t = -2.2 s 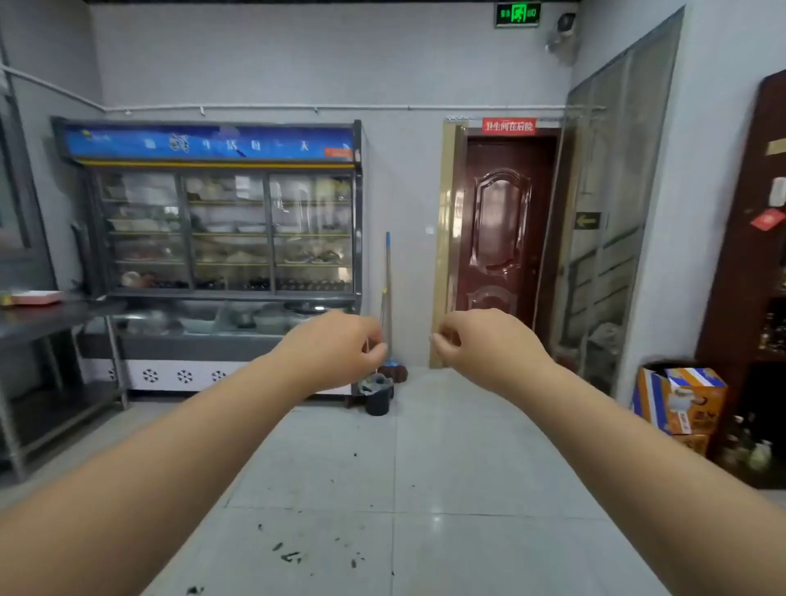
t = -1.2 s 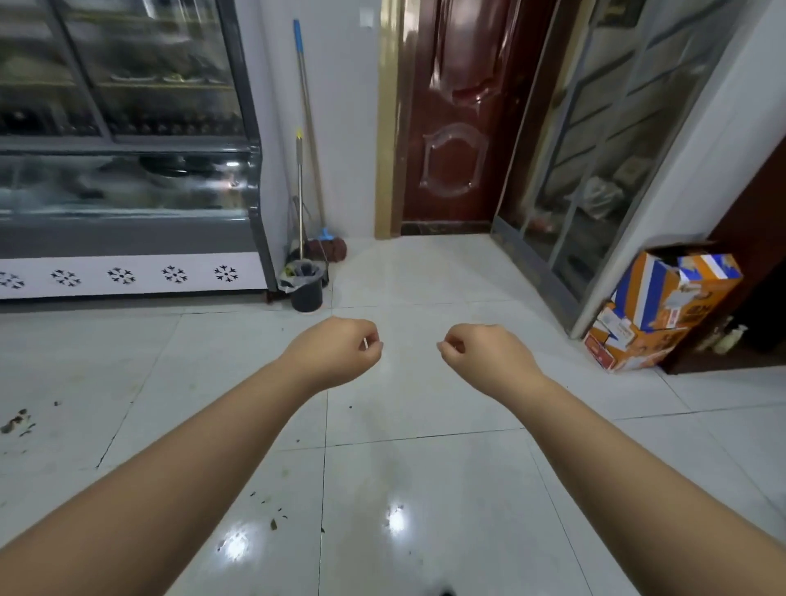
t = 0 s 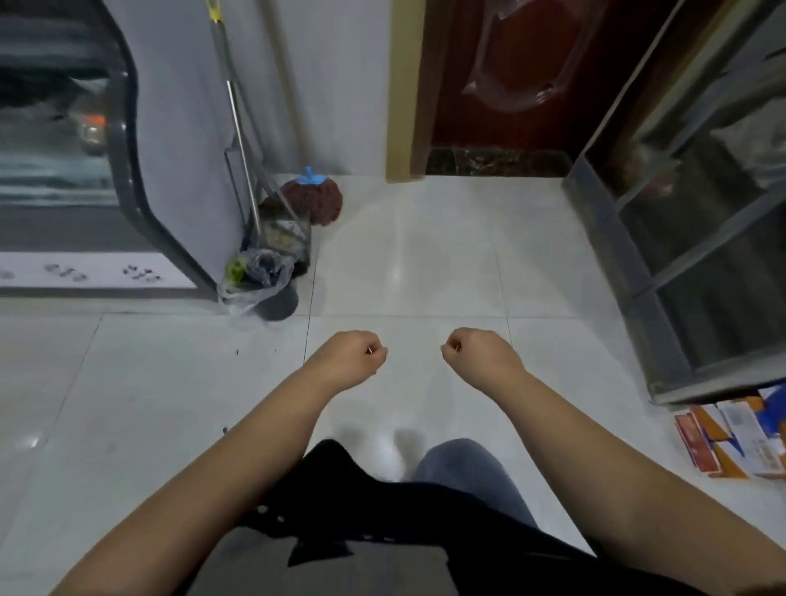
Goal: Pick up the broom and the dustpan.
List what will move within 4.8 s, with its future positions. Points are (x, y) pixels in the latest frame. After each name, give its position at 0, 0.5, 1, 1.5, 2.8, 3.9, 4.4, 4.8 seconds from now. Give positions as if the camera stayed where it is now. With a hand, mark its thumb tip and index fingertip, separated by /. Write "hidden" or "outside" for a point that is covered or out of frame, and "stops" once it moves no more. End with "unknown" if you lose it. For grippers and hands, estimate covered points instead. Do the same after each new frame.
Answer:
grey broom with yellow loop: (243, 154) (243, 154) (243, 154) (243, 154) (243, 152) (329, 139) (359, 192) (359, 177)
left hand: (384, 348)/(379, 363) (392, 178)/(392, 191) (337, 97)/(342, 108) (274, 62)/(285, 71) (233, 90)/(243, 80) (337, 89)/(350, 86) (362, 109)/(365, 101) (361, 99)/(366, 95)
right hand: (451, 342)/(450, 349) (438, 165)/(441, 177) (371, 78)/(382, 83) (296, 45)/(307, 59) (218, 72)/(221, 81) (321, 12)/(328, 13) (334, 36)/(366, 61) (349, 77)/(378, 76)

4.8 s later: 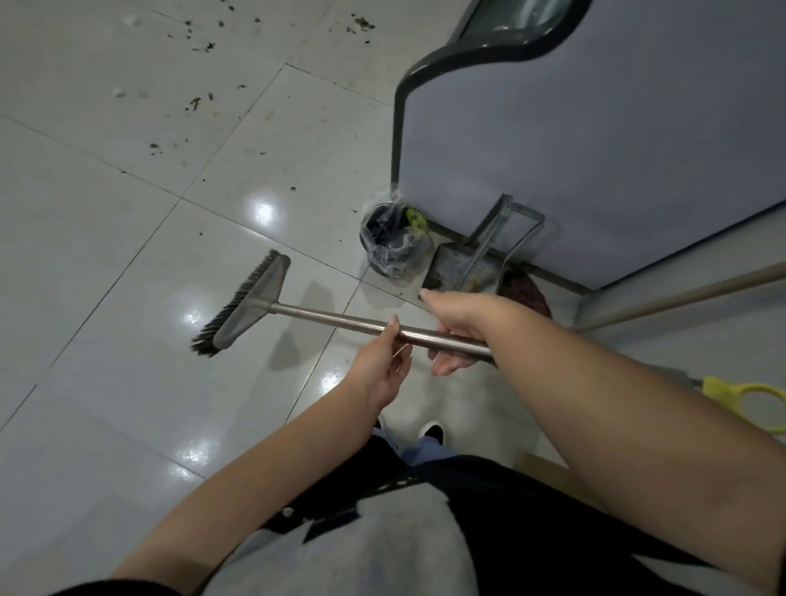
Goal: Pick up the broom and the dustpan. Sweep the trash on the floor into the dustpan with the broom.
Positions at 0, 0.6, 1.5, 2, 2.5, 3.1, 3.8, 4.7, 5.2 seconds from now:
grey broom with yellow loop: (391, 331) (489, 348) (518, 316) (526, 326) (579, 329) (534, 364) (397, 374) (336, 314) (305, 311)
grey long-handled dustpan: (469, 264) (469, 264) (488, 260) (486, 267) (470, 295) (385, 352) (246, 507) (223, 376) (237, 328)
left hand: (400, 315)/(409, 328) (443, 273)/(454, 291) (518, 205)/(499, 203) (521, 229)/(494, 200) (509, 239)/(480, 211) (342, 344)/(329, 354) (98, 521)/(129, 512) (100, 361)/(143, 368) (161, 312)/(198, 327)
right hand: (417, 292)/(435, 360) (529, 345)/(535, 349) (550, 288)/(568, 281) (564, 298)/(572, 290) (660, 260)/(652, 257) (595, 356)/(604, 339) (369, 409)/(395, 383) (314, 314)/(325, 323) (266, 299)/(269, 307)

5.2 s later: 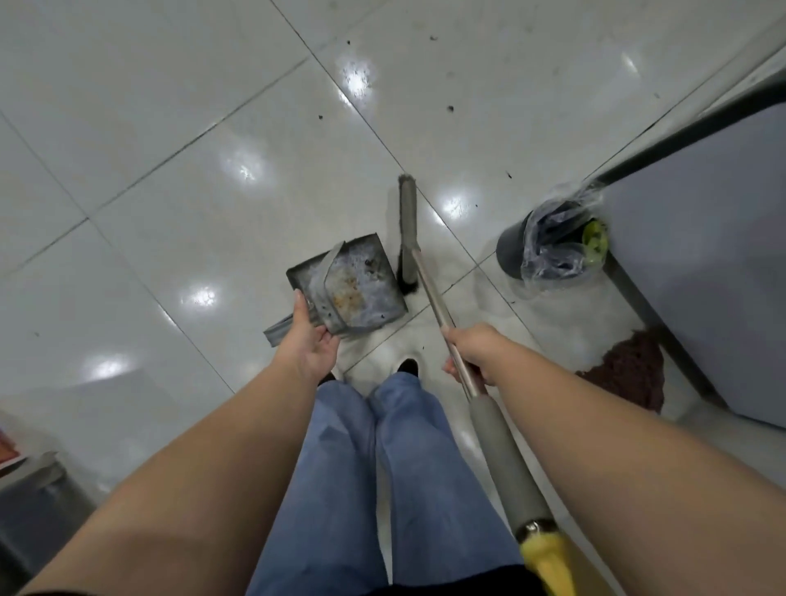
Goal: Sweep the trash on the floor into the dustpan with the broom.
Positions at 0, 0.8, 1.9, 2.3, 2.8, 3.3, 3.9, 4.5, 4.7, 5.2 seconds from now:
grey broom with yellow loop: (447, 326) (450, 315) (520, 251) (585, 126) (534, 27) outside outside outside outside outside
grey long-handled dustpan: (345, 288) (349, 289) (293, 239) (328, 72) outside outside outside outside outside outside
left hand: (303, 286)/(331, 310) (357, 286)/(324, 289) (303, 179)/(262, 212) (322, 7)/(278, 33) outside outside outside outside outside outside
right hand: (442, 331)/(449, 354) (446, 320)/(443, 340) (519, 273)/(518, 288) (583, 150)/(597, 132) (536, 46)/(548, 13) outside outside outside outside outside

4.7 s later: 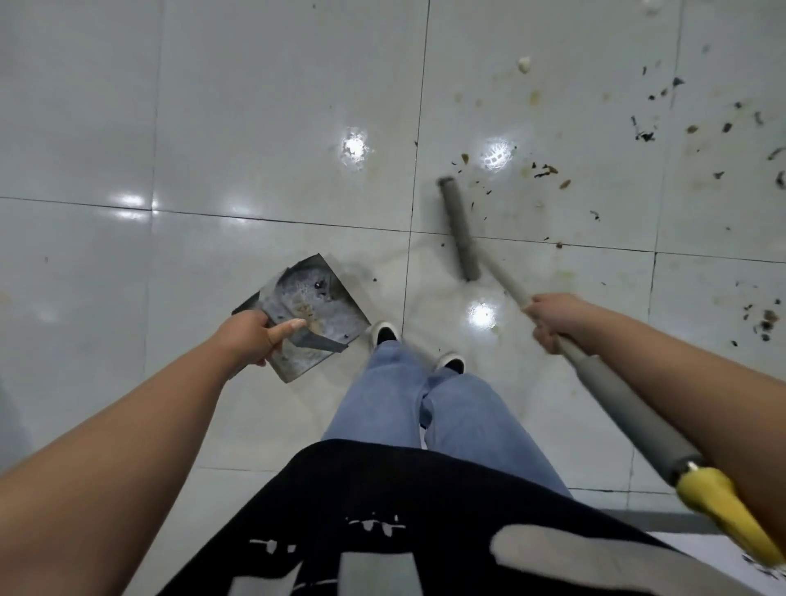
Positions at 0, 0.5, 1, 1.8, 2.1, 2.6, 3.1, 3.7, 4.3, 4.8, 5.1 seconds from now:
grey broom with yellow loop: (522, 299) (517, 256) (639, 162) (611, 127) (549, 50) outside outside outside outside outside outside
grey long-handled dustpan: (305, 316) (357, 239) (447, 157) (390, 39) (406, 15) outside outside outside outside outside outside
scattered trash scraps: (547, 171) (547, 171) (547, 171) (586, 116) (624, 10) (624, 10) outside (721, 96) stops
left hand: (303, 320)/(274, 350) (362, 257)/(330, 280) (419, 146)/(394, 154) (394, 46)/(351, 50) (402, 1)/(364, 12) outside outside outside outside outside outside
right hand: (526, 309)/(528, 315) (516, 262)/(525, 265) (641, 174)/(654, 168) (603, 138)/(623, 127) (539, 61)/(553, 54) outside outside outside outside outside outside

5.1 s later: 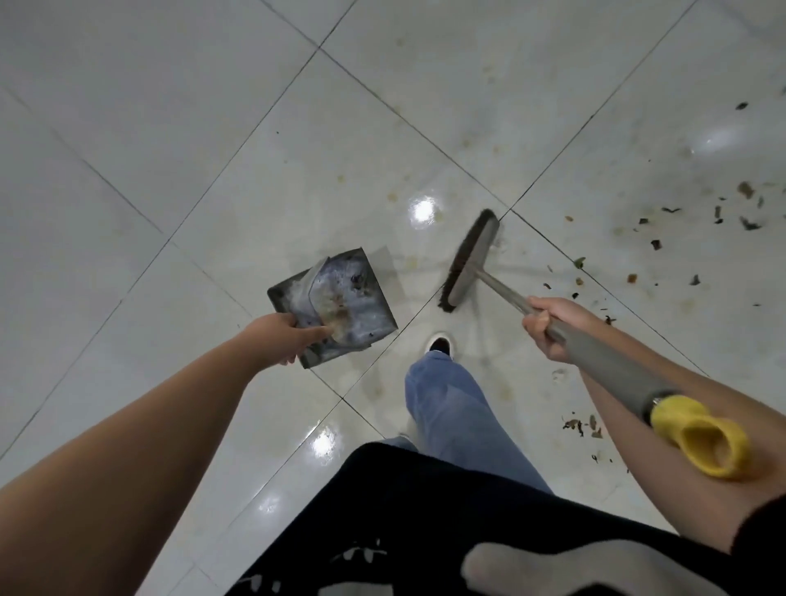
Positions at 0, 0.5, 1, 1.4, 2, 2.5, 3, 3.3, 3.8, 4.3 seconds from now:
grey broom with yellow loop: (522, 304) (606, 366) (562, 219) (645, 249) (759, 461) outside outside outside outside outside
grey long-handled dustpan: (334, 306) (397, 217) (427, 158) (501, 160) (682, 197) (766, 211) (783, 183) outside outside outside
scattered trash scraps: (632, 276) (632, 276) (632, 276) (632, 276) (639, 435) (726, 215) stops
left hand: (331, 326)/(303, 349) (394, 237)/(360, 246) (435, 168)/(394, 179) (482, 158)/(460, 156) (672, 197)/(630, 182) (749, 211)/(720, 184) outside/(770, 125) outside outside/(776, 34) outside
right hand: (524, 297)/(526, 308) (602, 363)/(612, 371) (557, 217)/(563, 222) (648, 244)/(654, 250) (749, 465)/(773, 482) outside outside outside outside outside

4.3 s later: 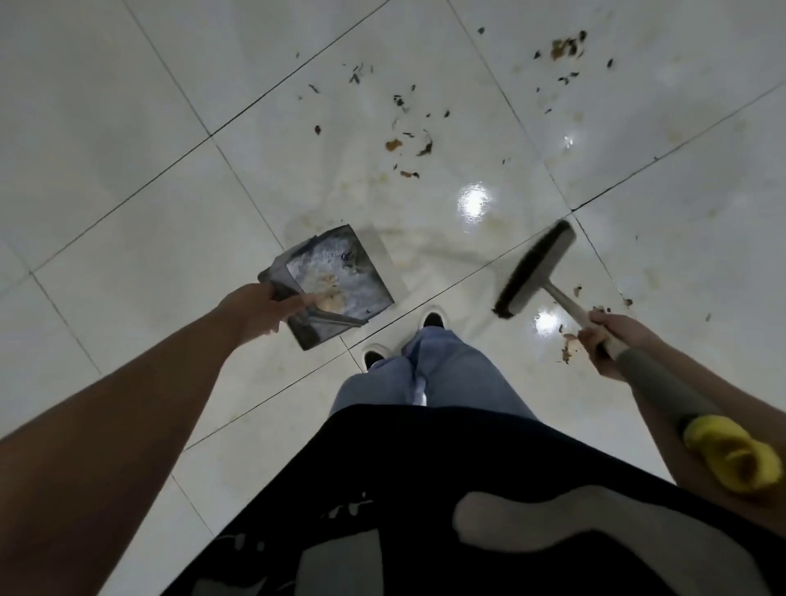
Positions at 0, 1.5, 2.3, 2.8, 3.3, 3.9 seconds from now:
grey broom with yellow loop: (581, 317) (298, 215) (228, 30) (355, 14) outside outside
grey long-handled dustpan: (327, 285) (89, 234) (125, 90) (145, 9) outside outside
scattered trash scraps: (411, 141) (411, 141) (411, 141) (402, 85) outside outside
left hand: (312, 294)/(292, 317) (91, 240)/(61, 263) (96, 97)/(77, 125) (123, 7)/(106, 36) outside outside
right hand: (582, 311)/(587, 323) (306, 221)/(297, 219) (236, 36)/(229, 25) (360, 18)/(360, 6) outside outside

